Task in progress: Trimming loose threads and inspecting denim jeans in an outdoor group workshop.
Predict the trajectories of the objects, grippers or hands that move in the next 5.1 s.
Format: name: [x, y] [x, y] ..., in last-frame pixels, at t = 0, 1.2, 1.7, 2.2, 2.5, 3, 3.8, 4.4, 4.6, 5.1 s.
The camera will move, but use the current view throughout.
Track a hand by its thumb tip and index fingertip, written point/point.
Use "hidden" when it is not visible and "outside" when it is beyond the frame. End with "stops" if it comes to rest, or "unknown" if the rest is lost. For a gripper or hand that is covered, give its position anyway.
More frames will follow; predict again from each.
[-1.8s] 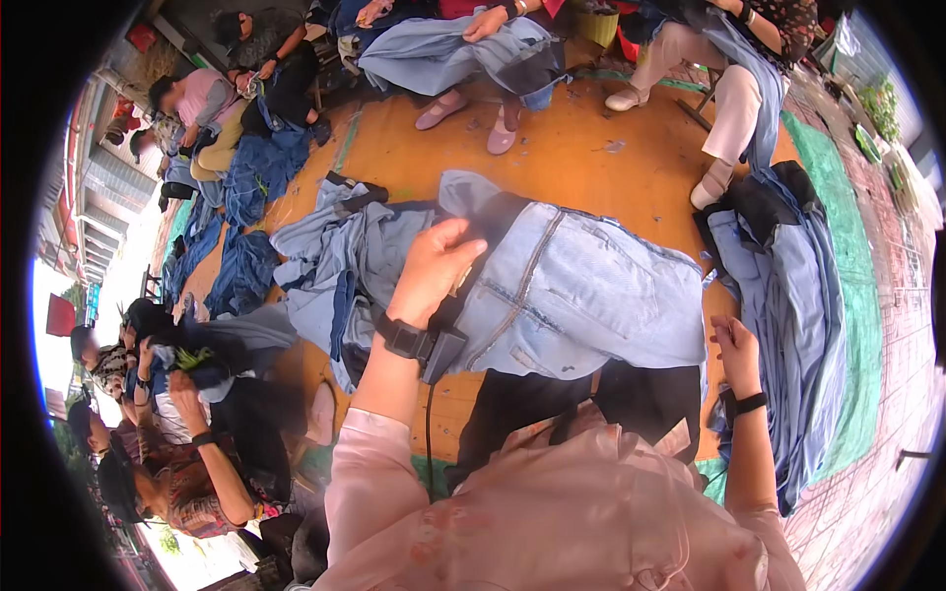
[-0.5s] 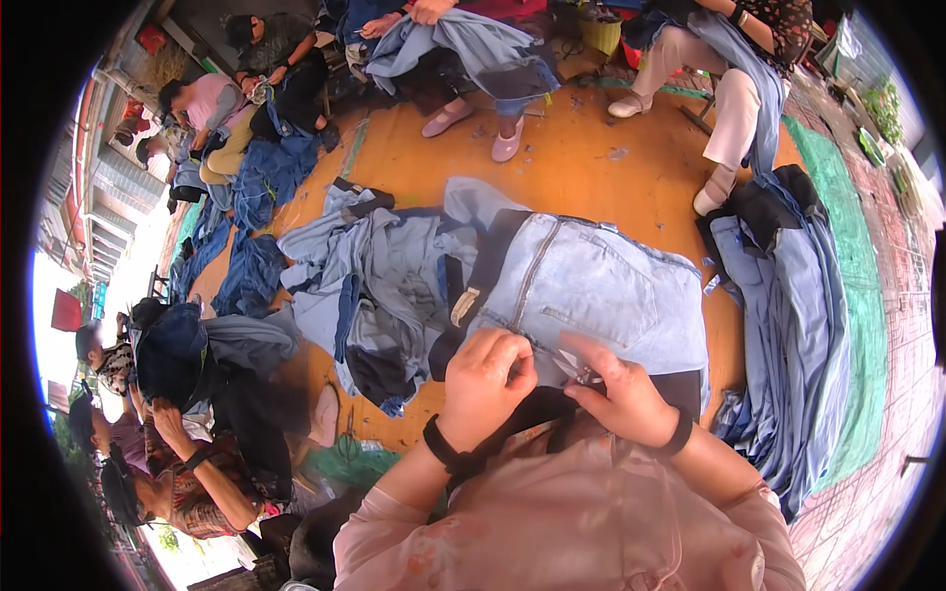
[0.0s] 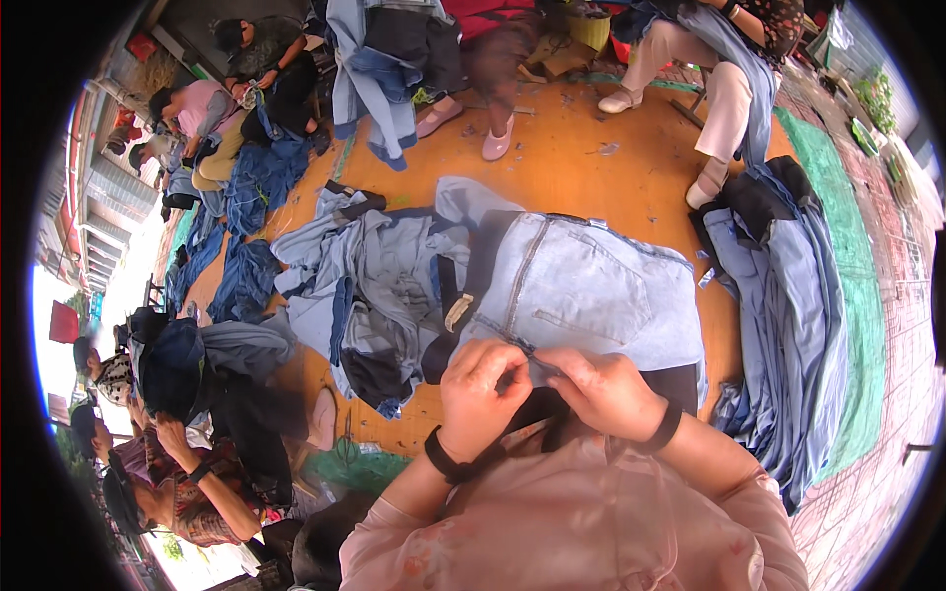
light blue inside-out jeans with black waistband: [576, 293] [569, 299] [569, 298] [592, 290] [604, 146] [396, 158] [366, 311] [411, 298] [423, 299] [463, 352]
small black thread snips: hidden [717, 347] [711, 351] hidden hidden hidden [582, 286] [594, 319] [591, 325] [554, 414]
left hand: [518, 368]/[517, 362] [430, 342]/[433, 329] [446, 363]/[443, 352] [446, 319]/[448, 323] [371, 30]/[403, 7] [74, 170]/[88, 117] [178, 248]/[186, 231] [263, 204]/[273, 200] [280, 195]/[290, 193] [321, 319]/[310, 318]
right hand: [557, 382]/[544, 354] [707, 357]/[708, 328] [705, 359]/[702, 334] [756, 284]/[750, 279] [833, 165]/[825, 161] [754, 73]/[748, 75] [574, 301]/[576, 295] [583, 330]/[585, 322] [581, 336]/[583, 323] [548, 420]/[542, 407]

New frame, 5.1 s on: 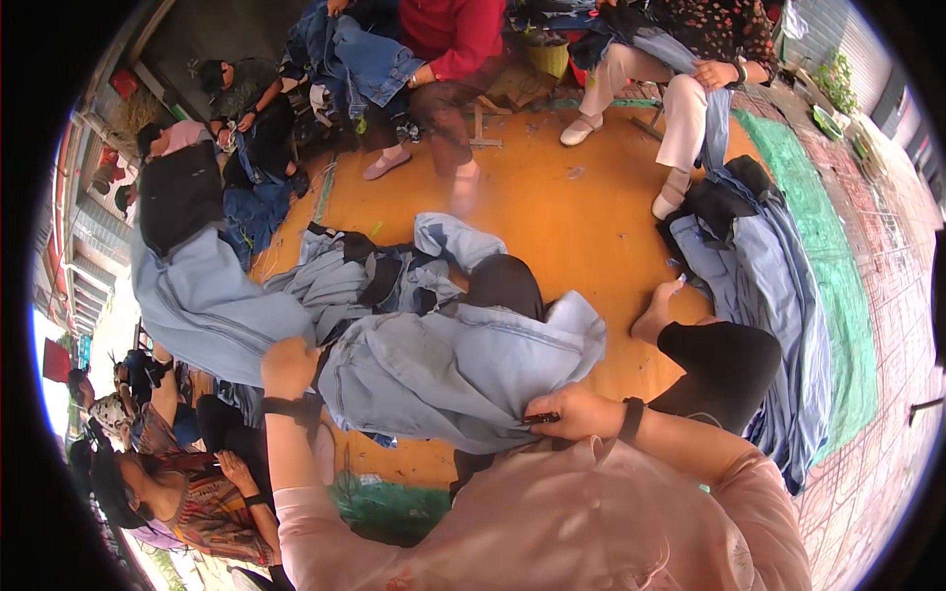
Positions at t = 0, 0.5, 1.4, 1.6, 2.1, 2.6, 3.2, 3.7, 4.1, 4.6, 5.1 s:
light blue inside-out jeans with black waistband: [451, 369] [506, 354] [431, 268] [444, 305] [487, 342] [467, 380] [494, 366] [483, 381] [473, 377] [498, 378] [472, 380]
small black thread snips: [541, 420] [654, 355] [717, 313] [723, 328] [694, 321] [636, 331] [578, 341] [579, 340] [573, 340] hidden hidden
left hand: [316, 348]/[306, 348] [518, 412]/[515, 361] [432, 383]/[439, 372] [387, 282]/[411, 267] [382, 388]/[405, 375] [355, 440]/[373, 435] [499, 388]/[504, 375] [439, 309]/[438, 303] [446, 291]/[443, 291] [472, 287]/[466, 274] [484, 353]/[480, 327]
right hand: [536, 426]/[528, 414] [637, 354]/[633, 353] [696, 310]/[691, 307] [708, 326]/[703, 321] [673, 313]/[667, 309] [565, 340]/[567, 346] [563, 352]/[560, 350] [564, 353]/[562, 343] [564, 354]/[564, 345] [579, 348]/[579, 342] [511, 425]/[487, 413]

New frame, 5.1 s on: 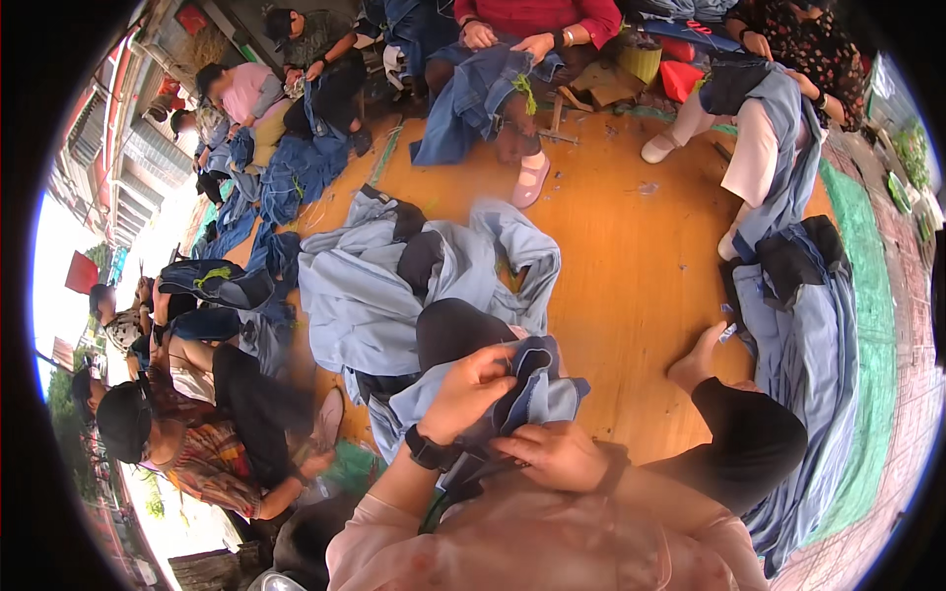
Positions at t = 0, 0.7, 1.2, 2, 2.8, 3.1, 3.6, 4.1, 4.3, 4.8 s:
light blue inside-out jeans with black waistband: [495, 406] [498, 410] [512, 414] [510, 407] [508, 396] [515, 404] [520, 395] [508, 404] [494, 399] [488, 403]
small black thread snips: hidden hidden [618, 362] [580, 448] hidden hidden [625, 390] [625, 404] [621, 399] [613, 390]
left hand: [514, 380]/[516, 351] [525, 406]/[532, 361] [476, 372]/[496, 353] [506, 400]/[515, 366] [470, 383]/[447, 307] [462, 344]/[472, 344] [495, 302]/[486, 307] [443, 391]/[445, 391] [430, 388]/[439, 382] [412, 382]/[417, 370]
right hand: [523, 459]/[502, 445] [571, 380]/[582, 364] [597, 383]/[592, 375] [576, 449]/[562, 427] [570, 463]/[555, 440] [606, 417]/[604, 410] [608, 395]/[601, 393] [599, 400]/[605, 381] [568, 440]/[562, 421] [557, 451]/[559, 428]

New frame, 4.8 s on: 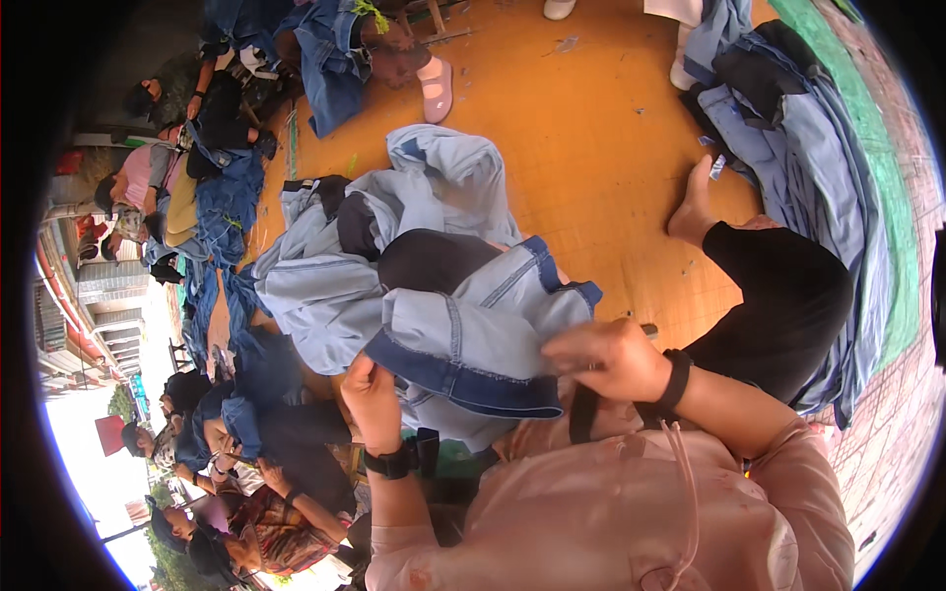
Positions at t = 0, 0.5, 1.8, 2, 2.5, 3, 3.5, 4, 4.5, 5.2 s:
light blue inside-out jeans with black waistband: [473, 347] [463, 345] [514, 350] [516, 351] [515, 355] [524, 338] [507, 330] [518, 338] stops
small black thread snips: [610, 277] [603, 267] [596, 256] [595, 254] [587, 232] [600, 244] [613, 257] [620, 260] [622, 254] [630, 268]
left hand: [391, 356]/[390, 342] [337, 385]/[345, 375] [496, 301]/[494, 281] [500, 317]/[510, 287] [510, 363]/[524, 286] [492, 331]/[500, 282] [445, 334]/[448, 298] [483, 384]/[496, 346] [459, 372]/[449, 319] [474, 379]/[467, 316]
right hand: [569, 373]/[560, 347] [592, 289]/[601, 286] [577, 304]/[569, 273] [578, 264]/[573, 237] [572, 247]/[572, 246] [587, 299]/[592, 307] [595, 276]/[588, 268] [597, 274]/[592, 268] [600, 270]/[592, 259] [585, 300]/[594, 292]

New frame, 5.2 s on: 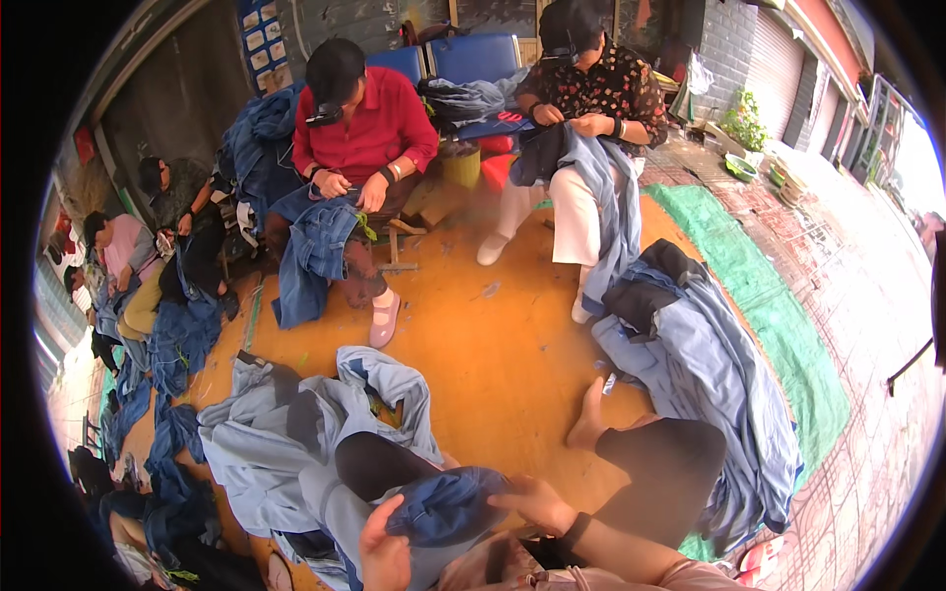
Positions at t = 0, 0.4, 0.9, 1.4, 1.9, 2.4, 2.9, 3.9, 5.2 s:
left hand: [404, 545]/[400, 500] [402, 539]/[398, 493] [383, 536]/[367, 490] [386, 536]/[357, 481] [356, 538]/[357, 493] [371, 540]/[370, 492] [373, 535]/[371, 487] [413, 528]/[396, 481] [399, 508]/[397, 509]
right hand: [490, 496]/[498, 491] [509, 499]/[515, 489] [497, 502]/[500, 497] [512, 494]/[523, 488] [516, 512]/[512, 499] [519, 492]/[531, 488] stops

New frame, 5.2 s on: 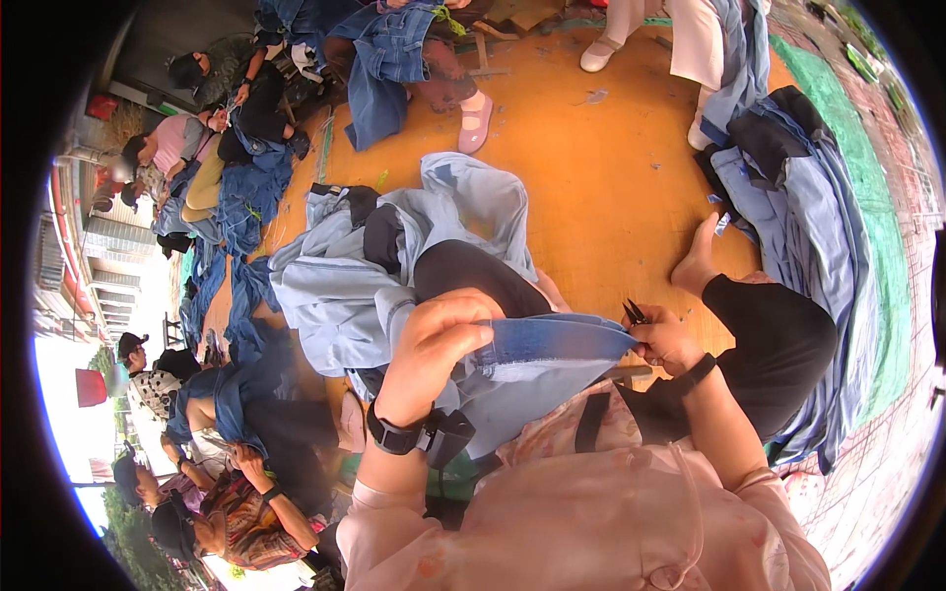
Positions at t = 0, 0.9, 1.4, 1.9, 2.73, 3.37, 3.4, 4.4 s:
light blue inside-out jeans with black waistband: [525, 377] hidden hidden [765, 301] [647, 310] [637, 320] [637, 331] [660, 372]
small black thread snips: [634, 313] hidden hidden [803, 300] [789, 348] [792, 308] [789, 300] [756, 350]
right hand: [625, 331]/[625, 329] [561, 302]/[551, 284] [613, 279]/[602, 277] [780, 323]/[780, 299] [778, 362]/[768, 347] [767, 311]/[768, 316] [765, 304]/[767, 310] [732, 340]/[738, 316]

